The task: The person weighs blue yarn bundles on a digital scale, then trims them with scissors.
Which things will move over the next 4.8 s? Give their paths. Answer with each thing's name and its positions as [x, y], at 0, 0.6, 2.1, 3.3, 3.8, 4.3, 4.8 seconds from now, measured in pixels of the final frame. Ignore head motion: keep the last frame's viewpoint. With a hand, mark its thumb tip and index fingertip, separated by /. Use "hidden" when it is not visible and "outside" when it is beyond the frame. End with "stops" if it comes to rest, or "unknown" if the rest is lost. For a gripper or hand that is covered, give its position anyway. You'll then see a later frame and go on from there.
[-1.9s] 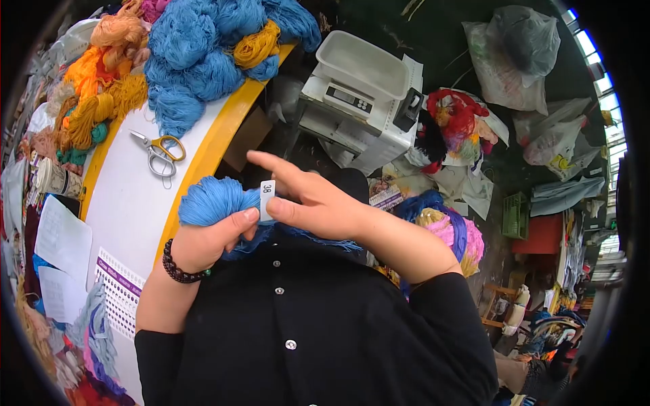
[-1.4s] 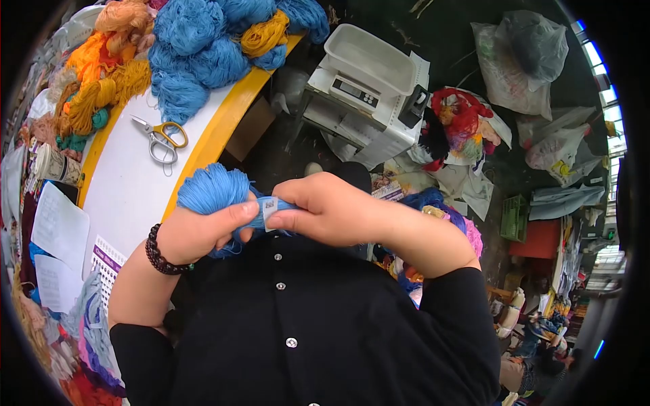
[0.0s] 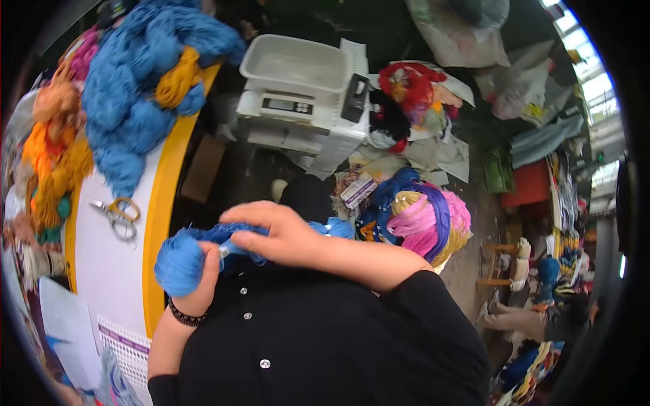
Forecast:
large blue yarn hank: [185, 260] [209, 229] [197, 236] [175, 257] [177, 269] [186, 260] [176, 274]
blue yarn skein with white band: [234, 244] [246, 224] [234, 228] [227, 252] [212, 241] [209, 256] [219, 250]
small white paper label: [223, 252] [230, 235] [220, 233] [206, 244] [211, 250] stops
left hand: [215, 250]/[216, 251] [221, 231]/[220, 233] [212, 231]/[211, 233] [203, 243]/[203, 243] [207, 250]/[206, 247] [204, 257]/[212, 262] [213, 260]/[210, 257]
right hand: [241, 232]/[234, 218] [358, 105]/[361, 107] [354, 114]/[358, 117] [215, 244]/[204, 230] [214, 251]/[207, 240] [220, 258]/[210, 251] [220, 256]/[215, 246]

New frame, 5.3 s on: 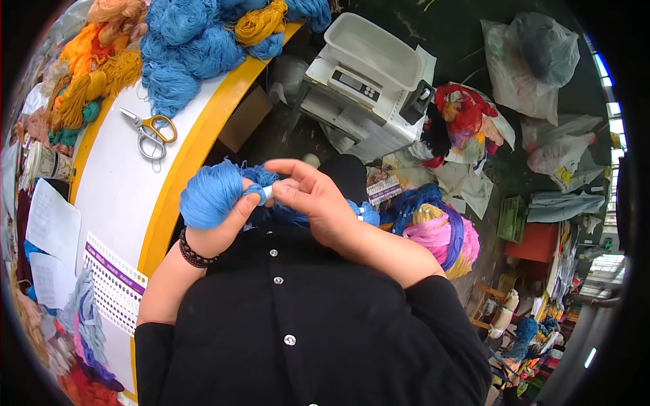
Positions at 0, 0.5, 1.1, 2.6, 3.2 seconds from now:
large blue yarn hank: [214, 195] [204, 183] [205, 194] [222, 181] [206, 203]
blue yarn skein with white band: [272, 197] [283, 170] [386, 188] [330, 183] [330, 183]
small white paper label: [268, 192] [235, 168] [391, 181] [359, 191] [359, 191]
left hand: [260, 195]/[257, 192] [228, 177]/[231, 173] [184, 197]/[209, 159] [193, 157]/[223, 147] [158, 176]/[190, 186]
right hand: [275, 197]/[269, 171] [323, 188]/[317, 165] [505, 194]/[508, 184] [232, 179]/[226, 172] [296, 174]/[295, 181]

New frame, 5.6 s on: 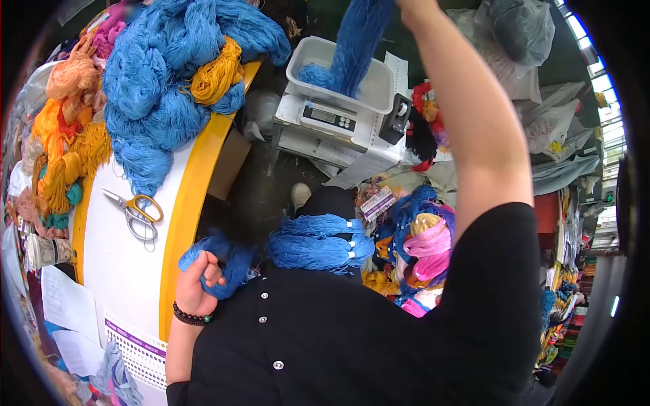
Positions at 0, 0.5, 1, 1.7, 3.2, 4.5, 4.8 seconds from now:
scissors with yellow and grey handles: [135, 212] [135, 212] [131, 216] [326, 161] [140, 235] [142, 227] [142, 227]
large blue yarn hank: hidden [214, 256] [199, 280] [215, 281] [199, 280] [213, 320] [211, 285]
loose blue yarn bundle: hidden hidden hidden hidden hidden [262, 275] [403, 216]

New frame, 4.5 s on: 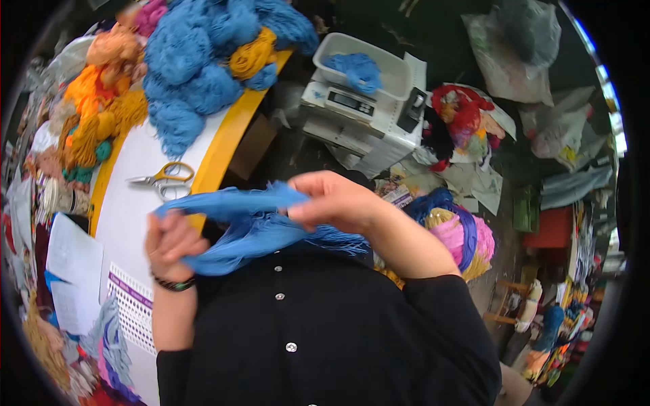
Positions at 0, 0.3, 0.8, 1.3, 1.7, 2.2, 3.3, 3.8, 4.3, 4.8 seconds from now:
large blue yarn hank: [223, 239] [228, 211] [190, 209] [185, 209] [188, 207] [281, 202] [237, 213] [244, 226] [243, 222] [242, 216]
loose blue yarn bundle: [279, 198] [413, 167] [421, 187] [426, 184] [438, 182] [498, 214] [533, 237] [556, 197] [502, 141] [428, 91]
left hand: [158, 211]/[163, 227] [101, 216]/[101, 222] [100, 186]/[100, 192] [99, 181]/[99, 185] [104, 183]/[109, 185] [300, 206]/[299, 206] [210, 207]/[210, 210] [233, 207]/[237, 215] unknown
right hand: [299, 202]/[292, 203] [471, 149]/[474, 157] [500, 149]/[502, 167] [515, 163]/[514, 174] [534, 171]/[532, 182] [558, 196]/[553, 192] [596, 230]/[596, 234] [616, 162]/[609, 165] unknown

